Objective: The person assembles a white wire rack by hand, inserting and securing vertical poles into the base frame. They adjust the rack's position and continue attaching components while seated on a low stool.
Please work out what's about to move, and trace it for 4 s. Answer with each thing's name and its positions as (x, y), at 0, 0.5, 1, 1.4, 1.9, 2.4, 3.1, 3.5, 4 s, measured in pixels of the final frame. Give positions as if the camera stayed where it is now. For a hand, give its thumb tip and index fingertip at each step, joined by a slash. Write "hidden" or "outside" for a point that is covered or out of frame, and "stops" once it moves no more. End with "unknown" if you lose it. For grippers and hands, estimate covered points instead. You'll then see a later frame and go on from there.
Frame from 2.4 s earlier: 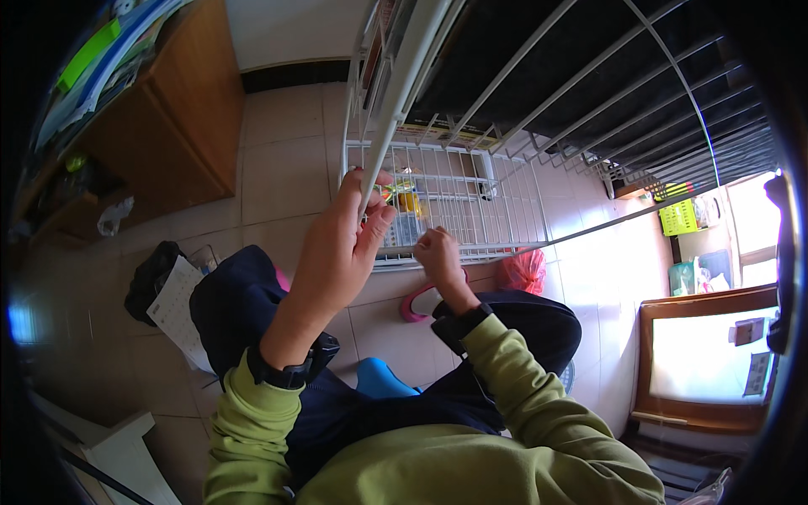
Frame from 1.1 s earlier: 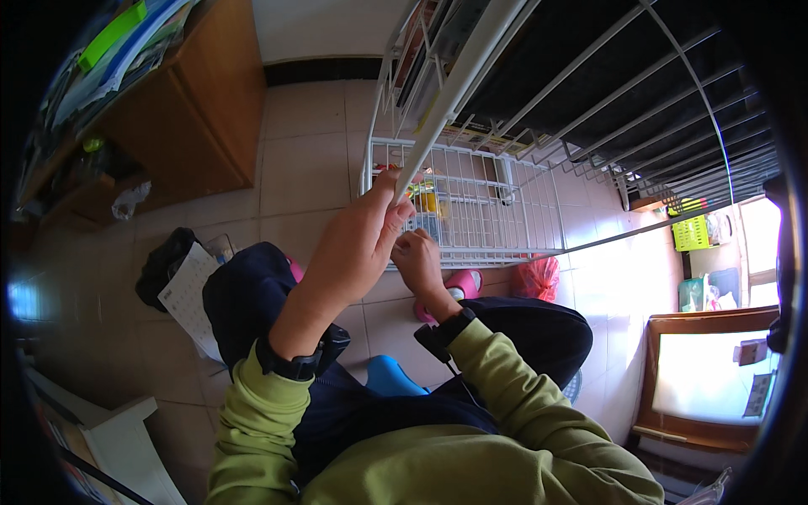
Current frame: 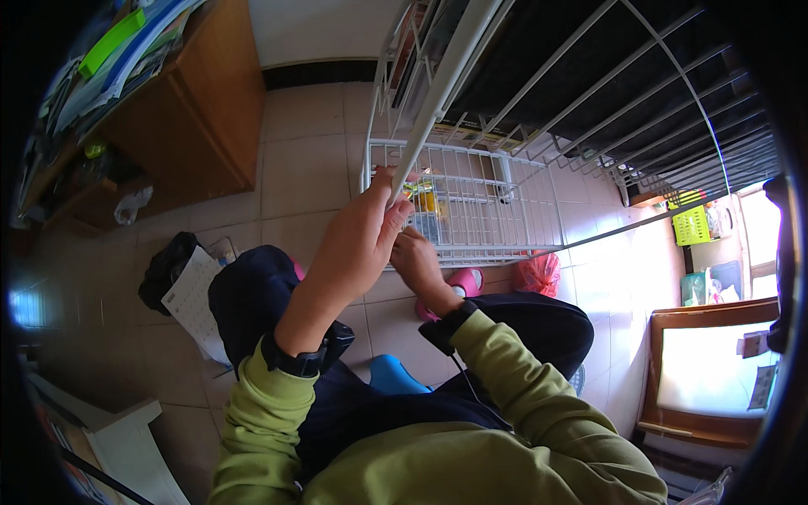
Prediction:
right hand: (394, 249)/(393, 247) (420, 249)/(418, 247) (385, 250)/(384, 248) (383, 253)/(380, 248) (385, 248)/(384, 247) (383, 252)/(384, 251) (379, 250)/(379, 249) (432, 248)/(432, 245) (439, 251)/(440, 249)

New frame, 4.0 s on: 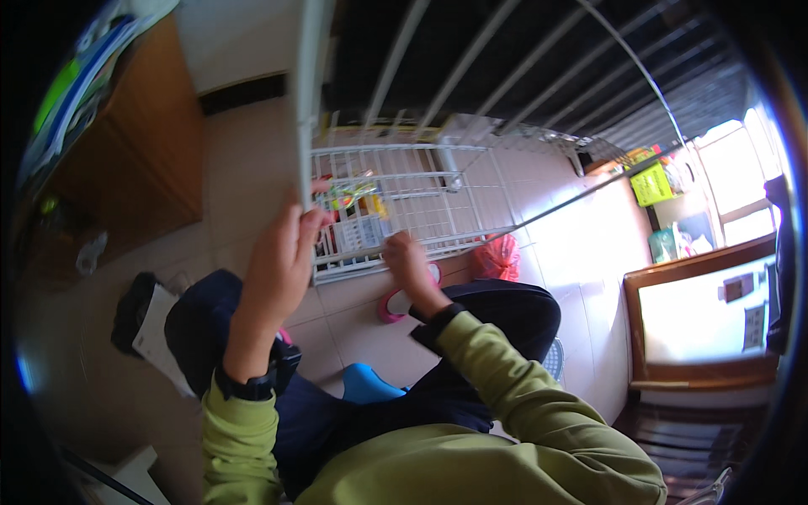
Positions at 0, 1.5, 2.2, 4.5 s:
white cleaning wipe: hidden hidden (375, 171) (315, 215)
right hand: (387, 253)/(388, 251) (494, 185)/(492, 186) (374, 188)/(369, 184) (314, 238)/(319, 236)

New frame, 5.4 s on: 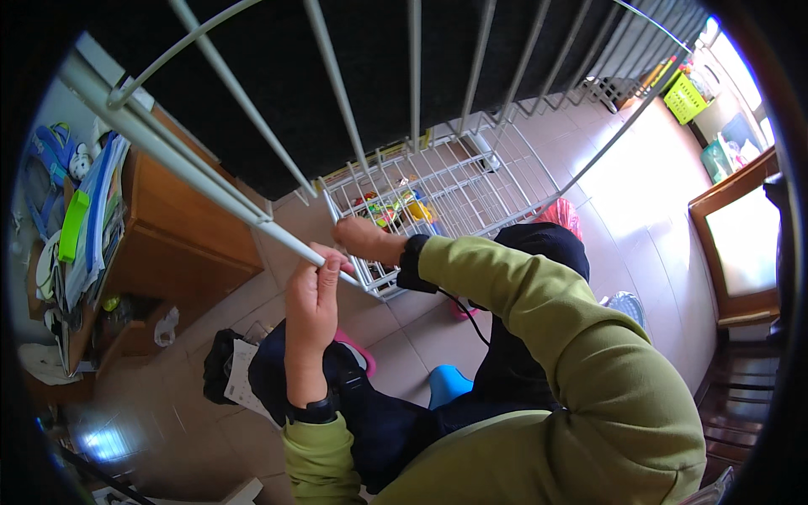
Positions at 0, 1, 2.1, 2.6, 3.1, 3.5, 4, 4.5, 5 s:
white cleaning wipe: (340, 223) (340, 191) (365, 219) (352, 228) (340, 238) (356, 217) (363, 215) (383, 209) (391, 206)
right hand: (342, 244)/(342, 242) (345, 201)/(344, 198) (370, 216)/(363, 207) (372, 203)/(373, 202) (346, 234)/(344, 231) (375, 229)/(370, 225) (380, 221)/(380, 221) (404, 212)/(405, 209) (404, 202)/(405, 201)

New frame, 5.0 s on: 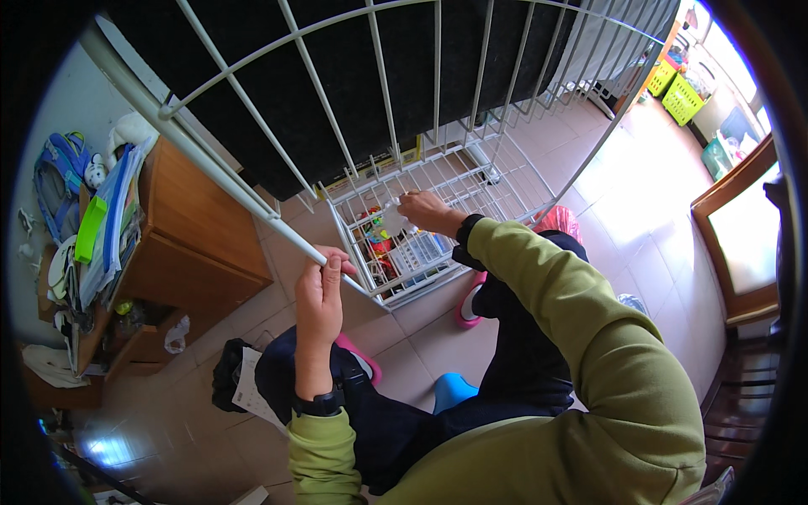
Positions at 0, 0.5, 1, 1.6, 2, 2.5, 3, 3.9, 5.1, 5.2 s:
white cleaning wipe: (394, 218) (398, 216) (406, 212) (414, 207) (421, 205) (449, 188) (478, 174) (511, 156) (482, 168) (478, 170)
right hand: (407, 214)/(407, 213) (412, 214)/(414, 212) (421, 212)/(420, 210) (428, 205)/(429, 202) (434, 203)/(435, 200) (464, 187)/(464, 184) (495, 173)/(491, 168) (517, 164)/(515, 164) (481, 179)/(481, 178) (476, 183)/(475, 183)

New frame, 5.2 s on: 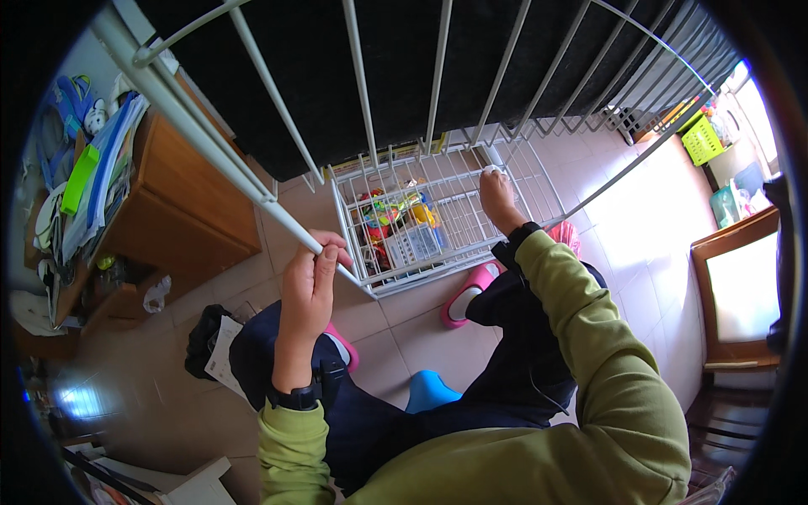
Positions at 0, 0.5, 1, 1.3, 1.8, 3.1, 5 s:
white cleaning wipe: (491, 170) (450, 176) (357, 209) (357, 203) (401, 176) hidden hidden
right hand: (487, 183)/(486, 183) (447, 192)/(442, 187) (350, 235)/(350, 230) (357, 233)/(355, 224) (393, 196)/(387, 189) (489, 160)/(486, 152) (479, 151)/(480, 151)

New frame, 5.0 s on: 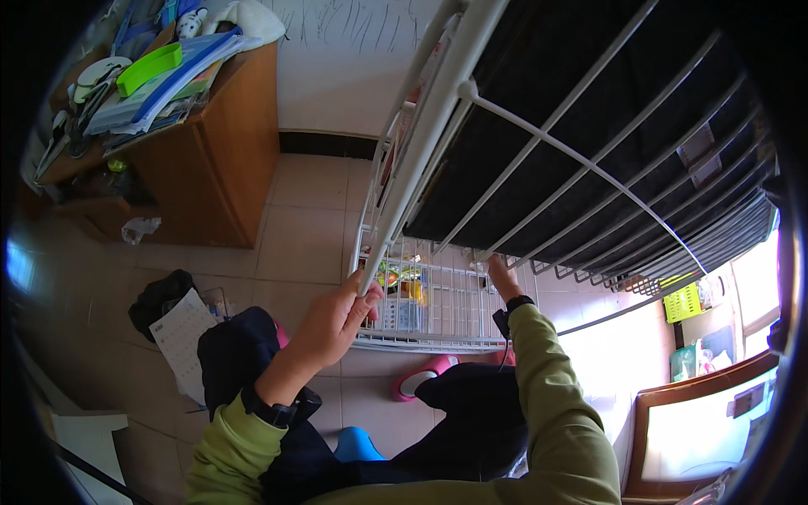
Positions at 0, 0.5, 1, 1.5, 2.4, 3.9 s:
left hand: (375, 295)/(379, 287) (373, 296)/(375, 292) (370, 296)/(369, 301) (367, 295)/(368, 299) (366, 289)/(370, 291) (357, 256)/(362, 257)
right hand: (489, 256)/(489, 256) (511, 260)/(513, 254) (514, 265)/(516, 254) (520, 265)/(521, 258) (533, 296)/(533, 296) (485, 343)/(483, 344)

